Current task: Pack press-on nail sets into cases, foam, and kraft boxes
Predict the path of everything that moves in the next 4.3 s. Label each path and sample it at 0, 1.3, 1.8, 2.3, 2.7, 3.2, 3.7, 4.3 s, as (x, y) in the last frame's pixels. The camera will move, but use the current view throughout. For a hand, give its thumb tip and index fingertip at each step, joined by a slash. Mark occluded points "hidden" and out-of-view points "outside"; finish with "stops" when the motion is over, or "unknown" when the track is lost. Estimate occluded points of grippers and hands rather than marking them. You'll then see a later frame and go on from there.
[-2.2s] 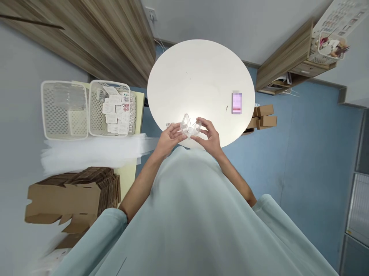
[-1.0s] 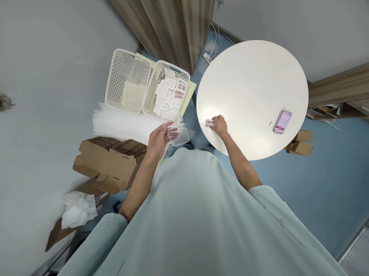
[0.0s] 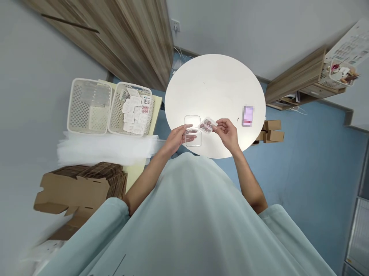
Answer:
clear hinged plastic case: (193, 130) (193, 142) (191, 140) (189, 141) (189, 139) (187, 137) (184, 134) (184, 134)
pink press-on nail set card: (208, 125) (192, 149) (189, 146) (188, 143) (188, 139) (186, 138) (183, 135) (183, 135)
left hand: (188, 123)/(193, 126) (188, 135)/(193, 135) (183, 137)/(187, 134) (183, 138)/(187, 131) (184, 137)/(186, 129) (183, 143)/(180, 134) (183, 138)/(178, 134) (182, 137)/(180, 135)
right hand: (213, 127)/(215, 124) (199, 121)/(199, 127) (197, 124)/(197, 124) (193, 152)/(194, 147) (193, 147)/(196, 148) (190, 144)/(193, 147) (186, 138)/(188, 142) (187, 138)/(186, 140)

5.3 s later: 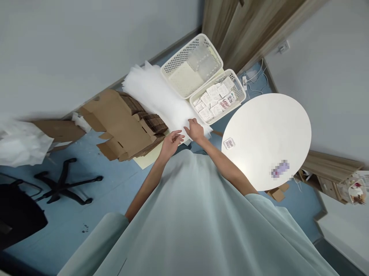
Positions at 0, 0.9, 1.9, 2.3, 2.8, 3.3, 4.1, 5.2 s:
white foam wrap sheet: (163, 100) (159, 102) (287, 170) (320, 201) (342, 204) (346, 211) (336, 189) (284, 141)
left hand: (184, 135)/(183, 132) (175, 135)/(174, 131) (258, 151)/(251, 148) (269, 181)/(271, 172) (298, 184)/(292, 163) (293, 185)/(292, 175) (290, 152)/(276, 148) (264, 130)/(262, 129)
right hand: (186, 127)/(188, 123) (188, 125)/(187, 124) (246, 164)/(249, 162) (284, 177)/(274, 170) (292, 184)/(285, 173) (296, 176)/(286, 173) (300, 175)/(289, 171) unknown

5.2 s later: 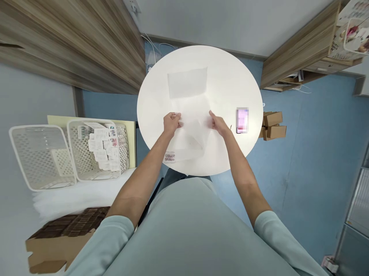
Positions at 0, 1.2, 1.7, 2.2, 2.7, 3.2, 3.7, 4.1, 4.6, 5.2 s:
clear hinged plastic case: (170, 156) (170, 156) (170, 156) (170, 156) (174, 158) (197, 159) (196, 164) hidden hidden hidden
pink press-on nail set card: (170, 157) (170, 157) (170, 157) (170, 157) (174, 157) (197, 158) hidden hidden hidden hidden
left hand: (181, 113)/(179, 115) (204, 133)/(201, 133) (183, 132)/(180, 135) (176, 146)/(176, 142) (174, 165)/(174, 153) (195, 165)/(197, 154) (193, 164)/(195, 153) (190, 160)/(189, 159) (187, 159)/(188, 159) (193, 164)/(194, 155)

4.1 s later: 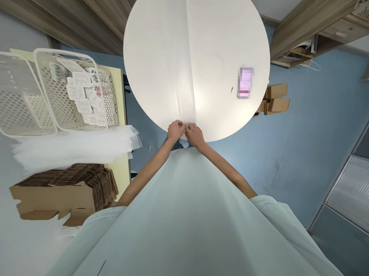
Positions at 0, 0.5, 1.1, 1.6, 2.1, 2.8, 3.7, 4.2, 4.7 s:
white foam wrap sheet: (183, 77) (185, 71) (183, 67) (181, 73) (178, 74) (175, 73) (179, 85) stops
left hand: (184, 124)/(184, 124) (181, 123)/(182, 124) (187, 127)/(188, 119) (185, 133)/(189, 120) (186, 121)/(185, 120) (180, 114)/(180, 109) (182, 123)/(181, 123) (181, 117)/(179, 108) (183, 123)/(183, 110)
right hand: (187, 131)/(185, 130) (193, 125)/(196, 125) (191, 123)/(193, 127) (200, 122)/(194, 118) (194, 118)/(193, 117) (192, 112)/(186, 109) (190, 121)/(190, 120) (190, 113)/(186, 107) (189, 122)/(184, 109)

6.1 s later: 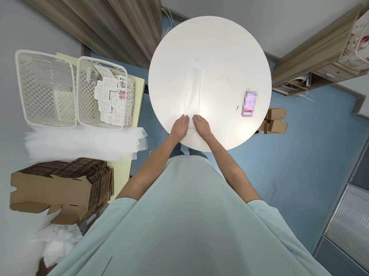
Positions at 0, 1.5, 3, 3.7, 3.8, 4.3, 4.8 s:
white foam wrap sheet: (192, 106) (193, 113) (192, 122) (190, 128) (190, 126) (189, 125) (187, 131)
left hand: (188, 127)/(191, 116) (188, 128)/(192, 121) (189, 136)/(192, 125) (187, 135)/(190, 130) (187, 132)/(189, 128) (186, 126)/(183, 121) (182, 134)/(180, 130)
right hand: (194, 122)/(191, 117) (194, 128)/(192, 124) (194, 135)/(191, 126) (192, 134)/(191, 130) (193, 131)/(192, 127) (194, 122)/(191, 118) (191, 134)/(193, 133)

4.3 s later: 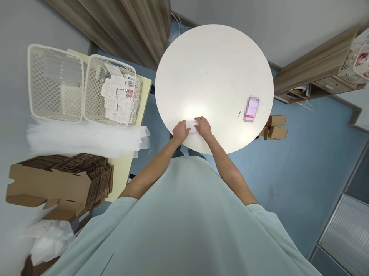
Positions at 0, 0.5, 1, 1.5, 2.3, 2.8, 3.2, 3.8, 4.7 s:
white foam wrap sheet: (191, 126) (189, 132) (173, 122) (173, 125) (173, 125) (173, 125) (173, 125) (173, 125) hidden
flat kraft box blank: (50, 189) (50, 189) (50, 189) (50, 189) (48, 191) (57, 187) (57, 184) outside (181, 136)
left hand: (189, 128)/(186, 122) (185, 135)/(182, 131) (169, 127)/(168, 124) (153, 140)/(154, 134) (92, 188)/(88, 184) (89, 192)/(91, 187) (85, 191)/(92, 186) outside (173, 156)/(185, 155)
right hand: (196, 124)/(194, 120) (193, 135)/(195, 135) (175, 126)/(178, 128) (180, 133)/(182, 134) (151, 150)/(154, 147) (100, 187)/(101, 180) (99, 194)/(95, 186) (67, 207)/(79, 199) (204, 151)/(205, 150)

